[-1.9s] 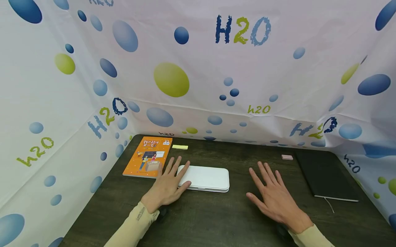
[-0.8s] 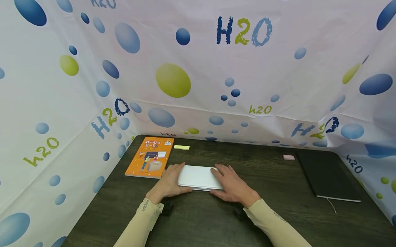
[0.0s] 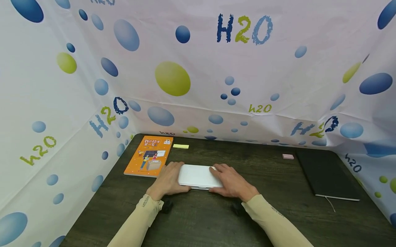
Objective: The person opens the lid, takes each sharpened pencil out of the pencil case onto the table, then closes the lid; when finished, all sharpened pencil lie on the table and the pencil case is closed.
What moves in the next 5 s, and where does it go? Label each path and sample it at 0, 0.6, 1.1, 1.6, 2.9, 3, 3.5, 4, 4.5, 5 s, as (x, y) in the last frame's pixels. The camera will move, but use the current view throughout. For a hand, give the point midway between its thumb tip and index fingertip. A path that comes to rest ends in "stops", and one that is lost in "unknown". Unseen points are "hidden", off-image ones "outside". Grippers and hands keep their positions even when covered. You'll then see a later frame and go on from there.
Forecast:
white plastic pencil case: (204, 177) (203, 177) (202, 177) (203, 177) (204, 174) (204, 173) (205, 170) stops
right hand: (209, 180) (208, 180) (210, 178) (212, 176) (226, 162) (226, 160) (227, 151) stops

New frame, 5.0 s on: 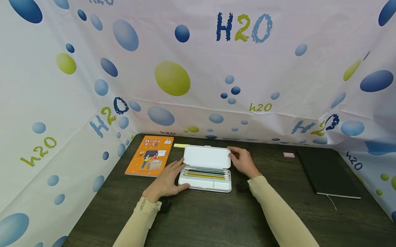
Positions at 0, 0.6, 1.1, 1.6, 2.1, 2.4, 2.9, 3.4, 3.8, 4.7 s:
right hand: (228, 151) (228, 152) (227, 152) (231, 152) (226, 163) (223, 173) (223, 180) stops

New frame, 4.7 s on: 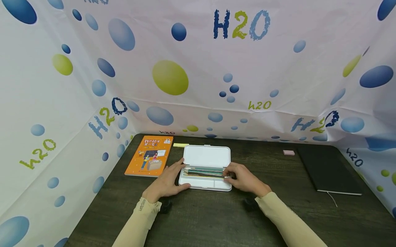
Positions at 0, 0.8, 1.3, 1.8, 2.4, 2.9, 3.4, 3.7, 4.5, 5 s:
black pencil: (210, 175) (217, 173) (237, 170) (265, 168) (269, 171) stops
right hand: (223, 180) (233, 174) (254, 173) (284, 175) (287, 176) (284, 182) (284, 183) (283, 182) (256, 172) (230, 171)

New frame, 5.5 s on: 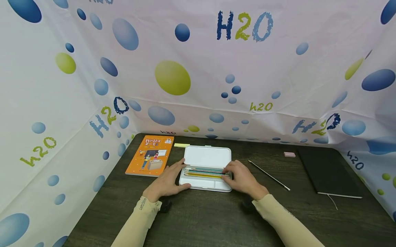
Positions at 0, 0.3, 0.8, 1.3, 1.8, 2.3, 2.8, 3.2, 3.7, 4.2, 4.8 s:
yellow pencil: (206, 176) (207, 176) (207, 176) (207, 176) (207, 177) (208, 177) (208, 177) (209, 177) (214, 175) (235, 174) (263, 173)
right hand: (221, 176) (221, 177) (221, 180) (222, 180) (222, 181) (222, 181) (223, 180) (223, 181) (229, 179) (253, 179) (280, 181)

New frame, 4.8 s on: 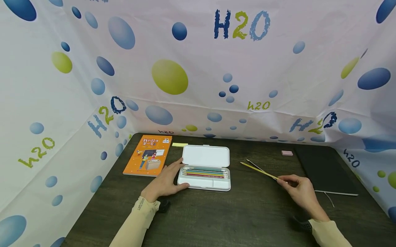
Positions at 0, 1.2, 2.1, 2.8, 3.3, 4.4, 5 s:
right hand: (278, 179) (275, 187) (252, 179) (225, 177) (220, 179) stops

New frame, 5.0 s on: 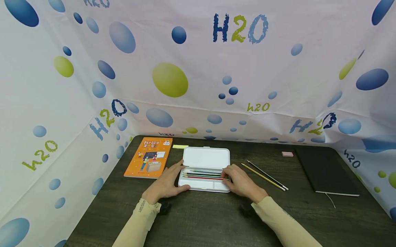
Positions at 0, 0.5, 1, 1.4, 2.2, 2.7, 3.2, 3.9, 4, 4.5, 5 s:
red pencil: (207, 178) (209, 176) (210, 176) (225, 175) (256, 174) (257, 177) stops
right hand: (221, 181) (223, 180) (227, 179) (240, 179) (273, 184) (273, 187) (273, 190) (270, 187) (269, 186) (252, 179) (231, 179)

